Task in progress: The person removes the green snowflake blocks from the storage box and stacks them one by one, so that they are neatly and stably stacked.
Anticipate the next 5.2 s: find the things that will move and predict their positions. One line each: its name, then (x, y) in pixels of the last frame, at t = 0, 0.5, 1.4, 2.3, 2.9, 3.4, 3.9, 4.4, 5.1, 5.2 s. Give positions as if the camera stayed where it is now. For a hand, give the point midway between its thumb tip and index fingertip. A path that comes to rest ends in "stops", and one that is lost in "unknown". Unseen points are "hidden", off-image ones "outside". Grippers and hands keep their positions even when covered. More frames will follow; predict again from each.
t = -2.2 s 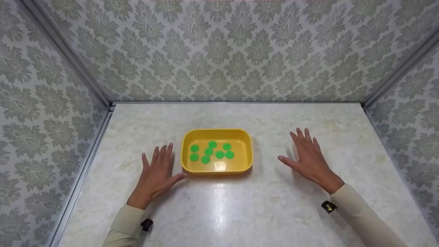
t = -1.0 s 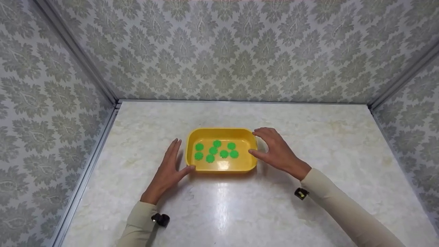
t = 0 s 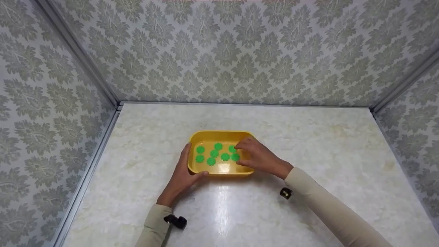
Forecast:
green snowflake block: (235, 157) (235, 157) (234, 157) (232, 158) (233, 152) (242, 153) (256, 154) (266, 151) (270, 154) (270, 154)
right hand: (232, 154) (230, 160) (233, 158) (233, 159) (230, 152) (239, 154) (251, 154) (261, 152) (265, 153) (264, 153)

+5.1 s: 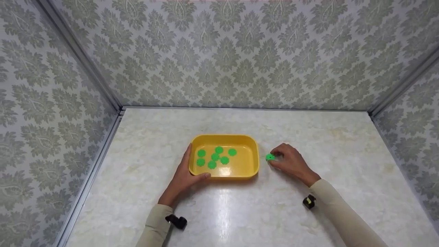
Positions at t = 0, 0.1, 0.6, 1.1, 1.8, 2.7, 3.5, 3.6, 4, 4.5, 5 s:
right hand: (265, 157) (264, 157) (264, 156) (265, 156) (266, 153) (246, 146) (225, 154) (224, 155) (220, 160) (223, 162) (219, 161)

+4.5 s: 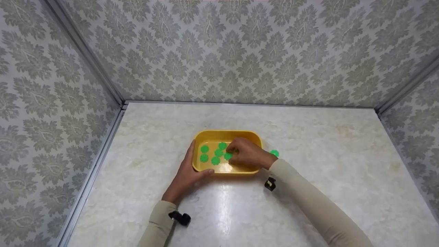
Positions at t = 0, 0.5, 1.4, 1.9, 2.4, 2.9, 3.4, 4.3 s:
green snowflake block: (228, 156) (228, 157) (228, 153) (235, 151) (245, 148) (259, 149) (268, 152) (279, 156)
right hand: (227, 159) (223, 157) (223, 153) (230, 152) (241, 149) (253, 150) (263, 153) (274, 154)

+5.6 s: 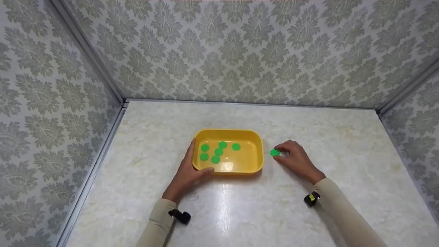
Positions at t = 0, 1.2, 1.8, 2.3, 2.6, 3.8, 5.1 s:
right hand: (269, 151) (271, 154) (275, 153) (268, 142) (259, 139) (231, 146) (228, 153)

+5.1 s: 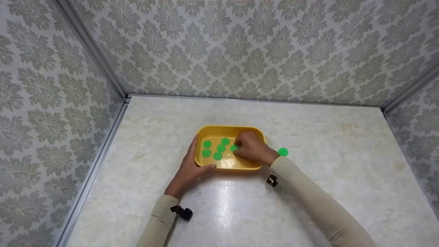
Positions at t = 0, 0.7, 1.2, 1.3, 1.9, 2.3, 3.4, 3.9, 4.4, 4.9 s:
green snowflake block: (234, 148) (238, 143) (246, 144) (248, 145) (259, 146) (269, 145) (285, 148) (283, 149) stops
right hand: (231, 150) (233, 144) (241, 146) (243, 146) (253, 147) (263, 146) (279, 147) (278, 149) stops

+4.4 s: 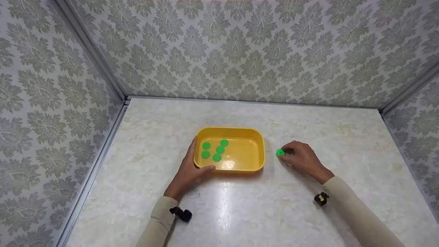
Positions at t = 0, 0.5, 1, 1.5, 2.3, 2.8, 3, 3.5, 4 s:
right hand: (275, 152) (276, 153) (276, 153) (276, 153) (265, 149) (255, 146) (251, 146) (241, 143) (234, 143)

